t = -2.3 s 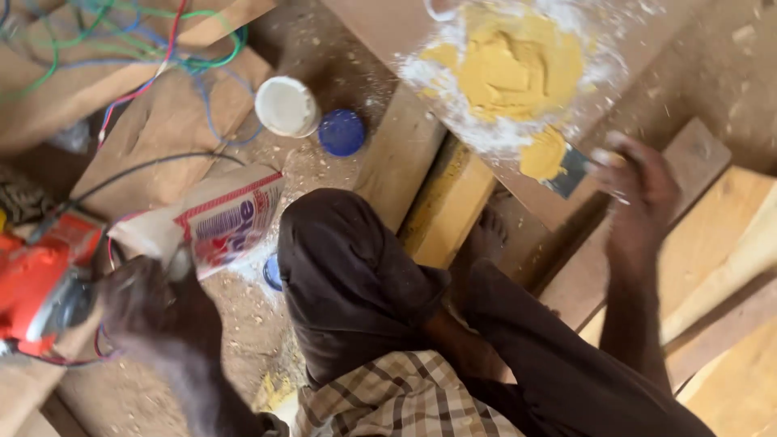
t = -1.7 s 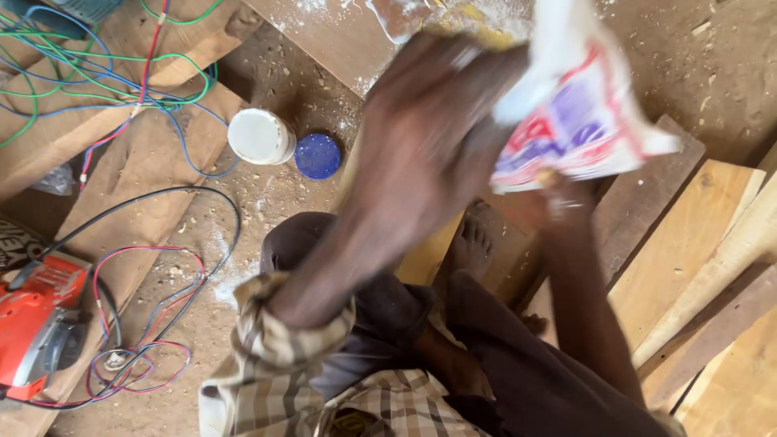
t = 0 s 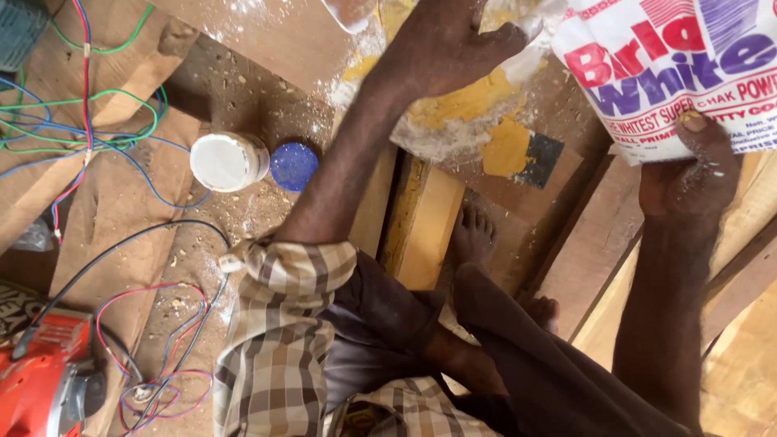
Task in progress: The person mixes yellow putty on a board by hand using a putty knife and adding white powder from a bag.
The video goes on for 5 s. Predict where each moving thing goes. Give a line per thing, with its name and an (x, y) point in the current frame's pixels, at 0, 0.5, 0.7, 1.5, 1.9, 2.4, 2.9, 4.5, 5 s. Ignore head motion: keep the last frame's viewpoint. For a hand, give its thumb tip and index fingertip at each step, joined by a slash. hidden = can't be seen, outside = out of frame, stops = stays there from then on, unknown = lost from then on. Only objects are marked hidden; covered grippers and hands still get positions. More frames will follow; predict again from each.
Birla White powder bag: (668, 61) (641, 54) (635, 55) (635, 55) (615, 45) (617, 30) (613, 32) hidden (102, 281)
left hand: (525, 25)/outside (497, 13)/outside (496, 13)/outside (484, 5)/(479, 7) (472, 4)/outside (448, 10)/(444, 20) (442, 3)/(434, 15) unknown
right hand: (685, 124)/(705, 69) (646, 111)/(686, 63) (639, 108)/(675, 65) (635, 107)/(668, 63) (613, 99)/(644, 63) (627, 84)/(654, 46) (616, 85)/(643, 54) (578, 115)/(559, 75) (533, 169)/(555, 125)

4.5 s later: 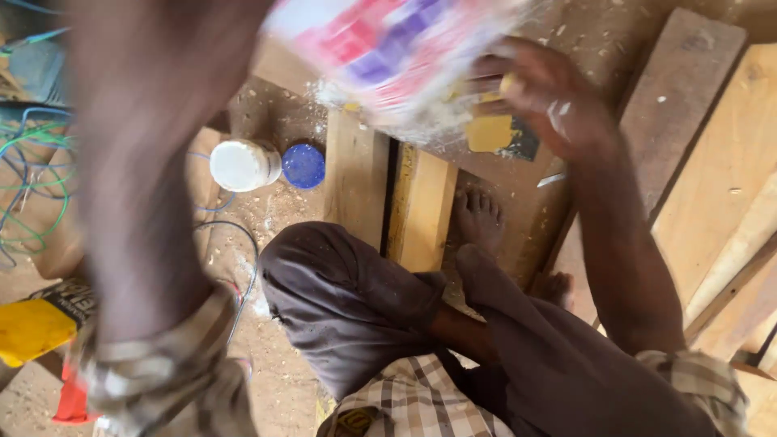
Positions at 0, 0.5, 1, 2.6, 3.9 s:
Birla White powder bag: hidden (117, 283) (213, 289) (65, 293) (65, 293)
flat metal putty knife: (505, 135) (496, 120) (419, 61) (384, 110) (387, 127)
yellow putty lump: (384, 65) (384, 65) (384, 65) (326, 60) (325, 62)
right hand: (514, 88)/(500, 49) (508, 147)/(526, 99) (425, 75)/(416, 70) (401, 118)/(389, 110) (390, 137)/(391, 128)

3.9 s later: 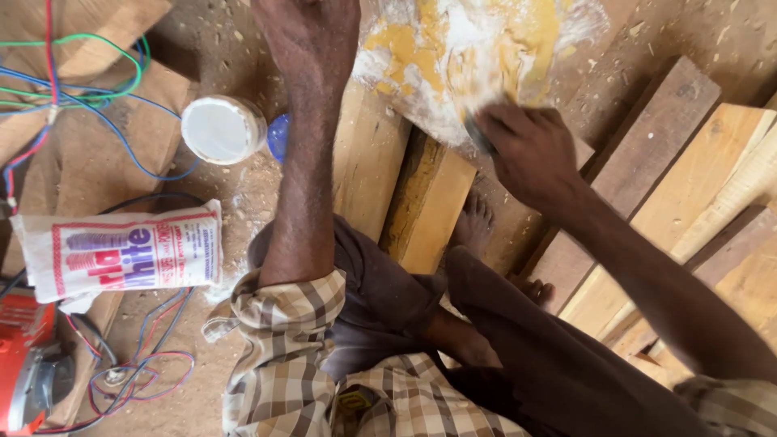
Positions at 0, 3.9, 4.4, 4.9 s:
flat metal putty knife: (481, 124) (537, 19) (404, 59) (496, 100)
yellow putty lump: (474, 42) (482, 81) (509, 50) (467, 53)
right hand: (482, 135)/(479, 125) (545, 35)/(537, 32) (406, 65)/(414, 68) (513, 95)/(489, 108)

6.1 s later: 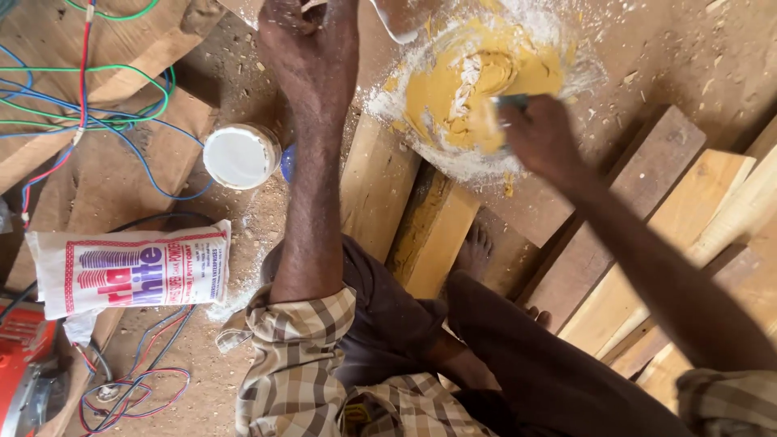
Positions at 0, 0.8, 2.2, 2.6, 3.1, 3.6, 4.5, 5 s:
flat metal putty knife: (503, 112) (518, 98) (507, 39) (533, 64) (542, 46) (513, 111) (507, 78) (497, 35)
yellow putty lump: (480, 79) (481, 68) (487, 92) (481, 74) (478, 74) (493, 66) (476, 79) (495, 87)
left hand: outside outside outside outside outside/(254, 17) outside outside outside/(287, 9)
right hand: (502, 105)/(503, 127) (532, 105)/(529, 100) (534, 40)/(527, 28) (535, 78)/(562, 93) (544, 39)/(531, 47) (535, 129)/(518, 118) (527, 72)/(514, 73) (510, 31)/(510, 26)

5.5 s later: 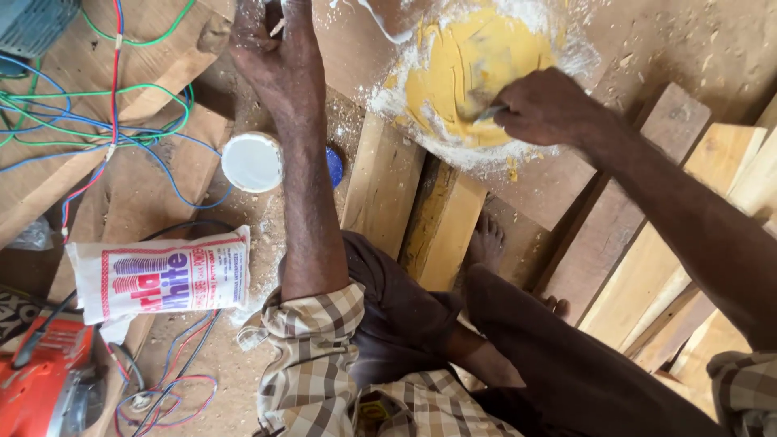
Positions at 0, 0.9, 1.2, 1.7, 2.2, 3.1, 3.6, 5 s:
flat metal putty knife: (488, 112) (447, 42) (493, 114) (477, 139) (515, 80) (474, 121) hidden (469, 119)
yellow putty lump: (478, 70) (461, 71) (491, 55) (491, 59) (489, 62) (478, 61) hidden (503, 72)
left hand: outside outside outside/(285, 12) outside outside/(291, 6) outside/(289, 4) outside/(279, 33) outside
right hand: (498, 112)/(502, 112) (462, 53)/(461, 49) (509, 106)/(497, 111) (495, 140)/(489, 126) (515, 87)/(530, 107) (484, 136)/(475, 118) unknown

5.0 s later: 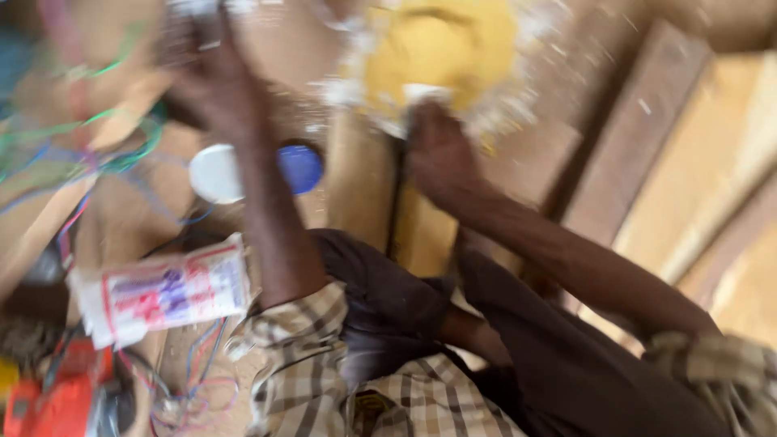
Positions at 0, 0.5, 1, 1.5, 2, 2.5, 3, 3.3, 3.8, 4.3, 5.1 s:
flat metal putty knife: (421, 102) (503, 80) (466, 82) (451, 71) (444, 92) (429, 76) (426, 89) (439, 94) (440, 98) (434, 92) (423, 85)
yellow putty lump: (437, 49) (478, 56) (451, 48) stops
small thin scraper blade: hidden (591, 173) (550, 178) (526, 181) (585, 156) (493, 28) (445, 41) (451, 53) (452, 62) (456, 70) (450, 86)
left hand: (211, 12)/(186, 6) (400, 97)/(383, 73) (457, 114)/(449, 89) (439, 99)/(435, 80) (430, 97)/(428, 85) (401, 58)/(408, 51) (401, 56)/(402, 38) (413, 62)/(411, 44) (415, 64)/(414, 42) (408, 60)/(408, 48) (394, 56)/(402, 48)
right hand: (415, 146)/(415, 117) (534, 78)/(511, 72) (532, 122)/(523, 102) (537, 189)/(528, 180) (576, 175)/(583, 167) (524, 36)/(528, 32) (486, 39)/(498, 21) (490, 43)/(489, 32) (488, 50)/(484, 46) (496, 62)/(488, 58) (475, 105)/(473, 97)

